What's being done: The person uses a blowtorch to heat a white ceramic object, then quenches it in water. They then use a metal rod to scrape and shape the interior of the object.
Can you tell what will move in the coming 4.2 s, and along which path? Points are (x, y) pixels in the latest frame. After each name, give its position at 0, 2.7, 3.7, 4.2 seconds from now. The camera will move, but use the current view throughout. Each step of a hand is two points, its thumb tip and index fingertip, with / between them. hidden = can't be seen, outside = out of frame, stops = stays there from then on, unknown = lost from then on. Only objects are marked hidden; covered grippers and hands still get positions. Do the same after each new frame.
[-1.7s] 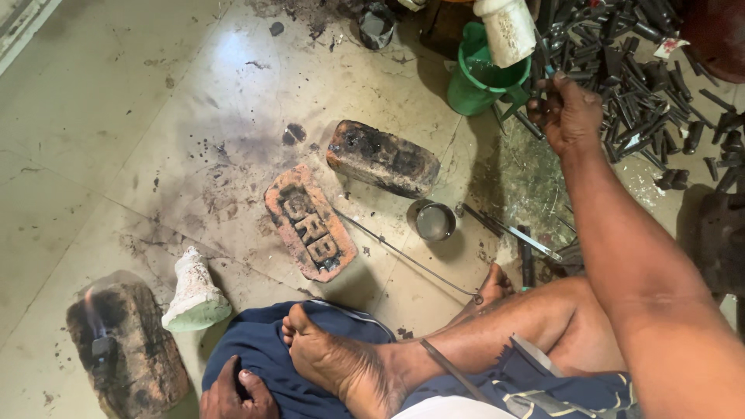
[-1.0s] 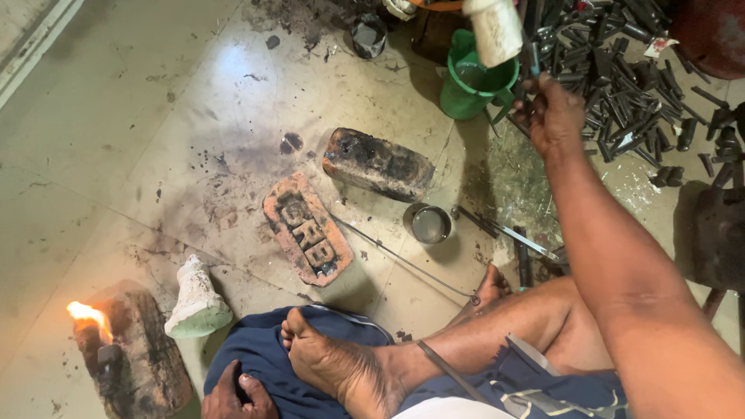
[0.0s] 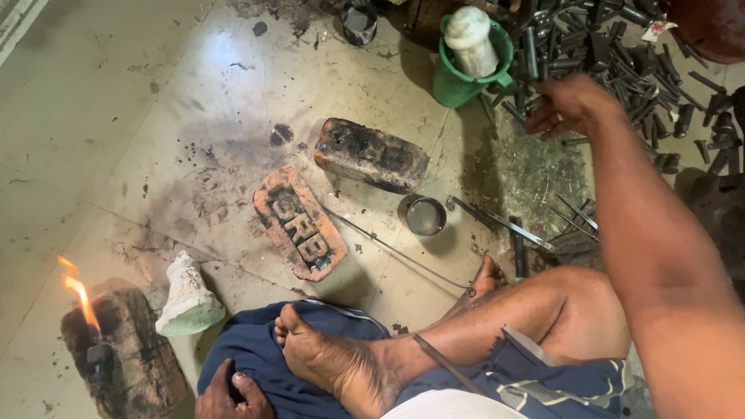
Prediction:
left hand: (240, 376)/(227, 360) (238, 386)/(227, 371) (240, 369)/(233, 355) (244, 357)/(235, 345)
right hand: (543, 84)/(534, 107) (478, 62)/(498, 20) unknown

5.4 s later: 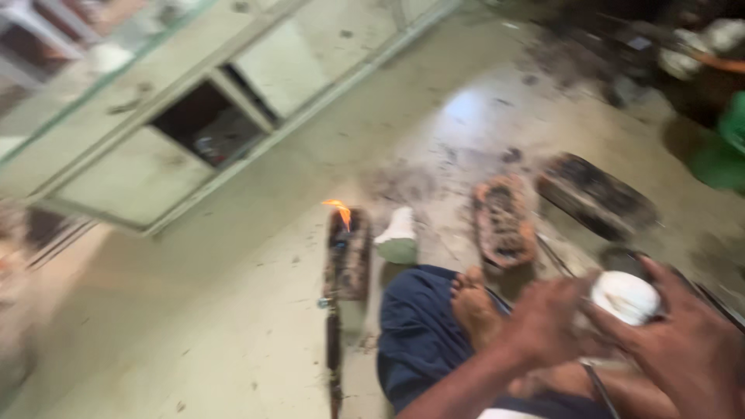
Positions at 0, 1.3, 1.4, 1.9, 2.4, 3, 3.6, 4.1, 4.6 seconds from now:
white flared hollow vessel: (624, 298) (594, 369) (590, 366) (554, 364) (536, 370) (477, 363) (428, 349) (451, 342) (471, 345)
long thick metal rod: (601, 390) (601, 390) (601, 390) (601, 390) (601, 390) (601, 390) (601, 390) outside outside
left hand: (615, 354)/(597, 273) (581, 366)/(587, 305) (572, 352)/(584, 304) (523, 316)/(565, 313) (494, 312)/(539, 302) (442, 311)/(481, 301) (404, 311)/(439, 302) (418, 307)/(447, 298) (431, 314)/(458, 302)
right hand: (593, 310)/(640, 262) outside/(641, 377) outside/(638, 377) (597, 400)/(583, 349) (684, 402)/(677, 384) outside outside outside outside

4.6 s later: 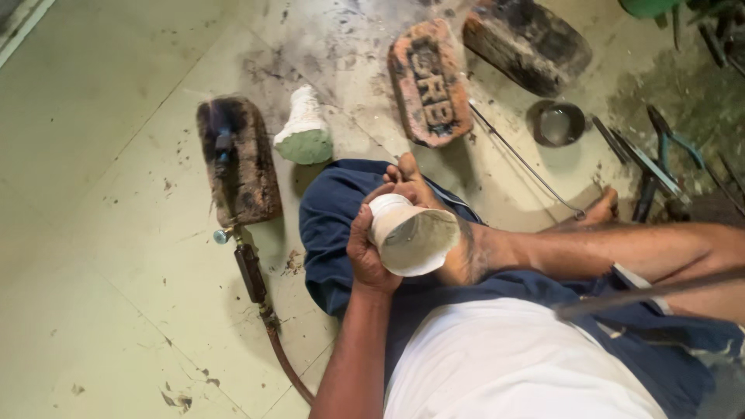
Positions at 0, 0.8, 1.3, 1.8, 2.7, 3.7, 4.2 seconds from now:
long thick metal rod: (658, 292) (636, 246) (598, 208) (561, 129) (546, 286) (508, 288) (510, 280)
right hand: (644, 258)/(641, 242) (668, 285)/(637, 280) (658, 230)/(636, 215) (545, 127)/(546, 125) (535, 293)/(542, 284) (525, 295)/(516, 276) (525, 292)/(519, 268)

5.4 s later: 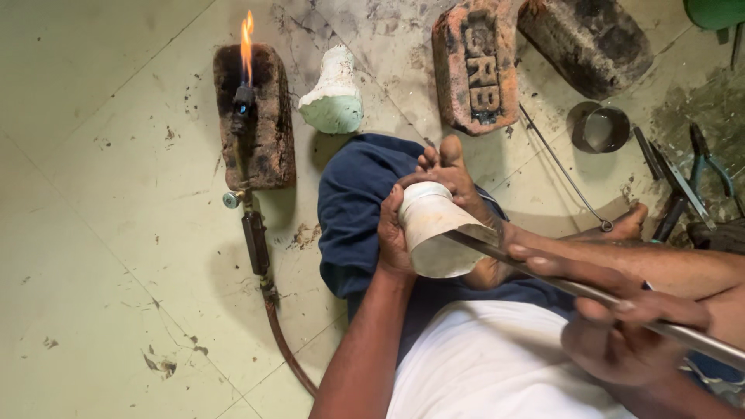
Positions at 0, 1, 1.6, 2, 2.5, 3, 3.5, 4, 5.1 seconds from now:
right hand: (584, 327)/(592, 294) (573, 324)/(590, 282) (568, 330)/(588, 283) (569, 328)/(592, 277) (571, 333)/(597, 276) (564, 338)/(594, 278) (560, 344)/(593, 277) (559, 347)/(595, 275) (550, 356)/(593, 274)

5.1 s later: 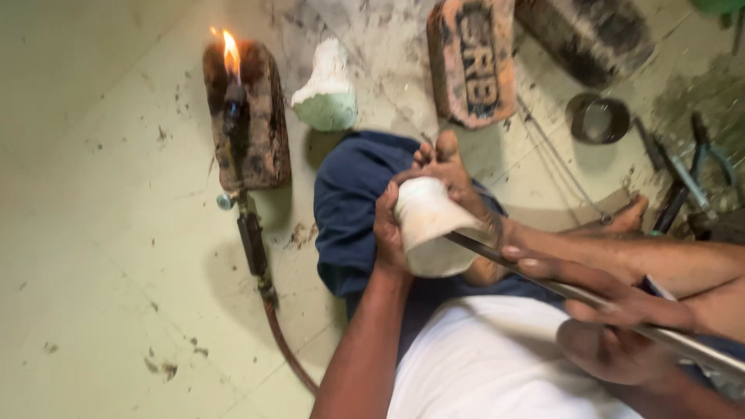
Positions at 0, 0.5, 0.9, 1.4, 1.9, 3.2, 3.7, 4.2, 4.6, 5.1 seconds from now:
white flared hollow vessel: (438, 227) (438, 227) (438, 229) (437, 228) (439, 234) (579, 228) (581, 249) (534, 256) (421, 240) (430, 251)
long thick metal rod: (603, 304) (604, 302) (610, 304) (610, 309) (653, 325) (560, 315) stops
left hand: (388, 186)/(421, 175) (389, 185)/(422, 175) (388, 186)/(423, 175) (388, 187)/(421, 175) (389, 190)/(425, 179) (527, 205)/(535, 177) (561, 230)/(559, 195) (565, 320)/(533, 205) (442, 271)/(403, 204) (430, 304)/(416, 205)
right hand: (551, 355)/(595, 273) (550, 355)/(593, 273) (551, 356)/(597, 271) (538, 349)/(580, 264) (457, 184)/(424, 156) (613, 262)/(615, 176) (651, 254)/(575, 200) (581, 233)/(517, 219) (674, 215)/(675, 195) (679, 210)/(684, 197)

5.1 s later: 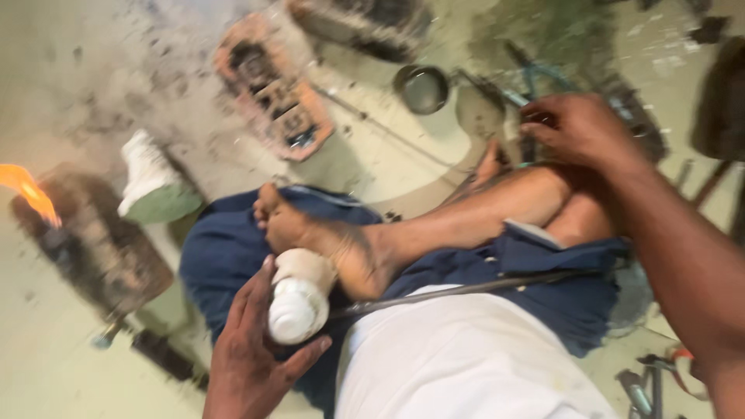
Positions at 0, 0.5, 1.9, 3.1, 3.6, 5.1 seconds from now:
white flared hollow vessel: (300, 296) (298, 297) (333, 247) (278, 283) (282, 282) (306, 260)
long thick metal rod: (466, 289) (459, 292) (469, 273) (418, 309) (460, 260) (427, 313)
left hand: (324, 342)/(264, 263) (325, 327)/(277, 266) (388, 267)/(300, 231) (200, 295)/(225, 240) (213, 277)/(252, 236) (247, 254)/(276, 216)
right hand: (525, 135)/(526, 119) (485, 303)/(471, 281) (489, 278)/(479, 260) (268, 214)/(256, 226) (261, 191)/(260, 218) (388, 314)/(383, 310)

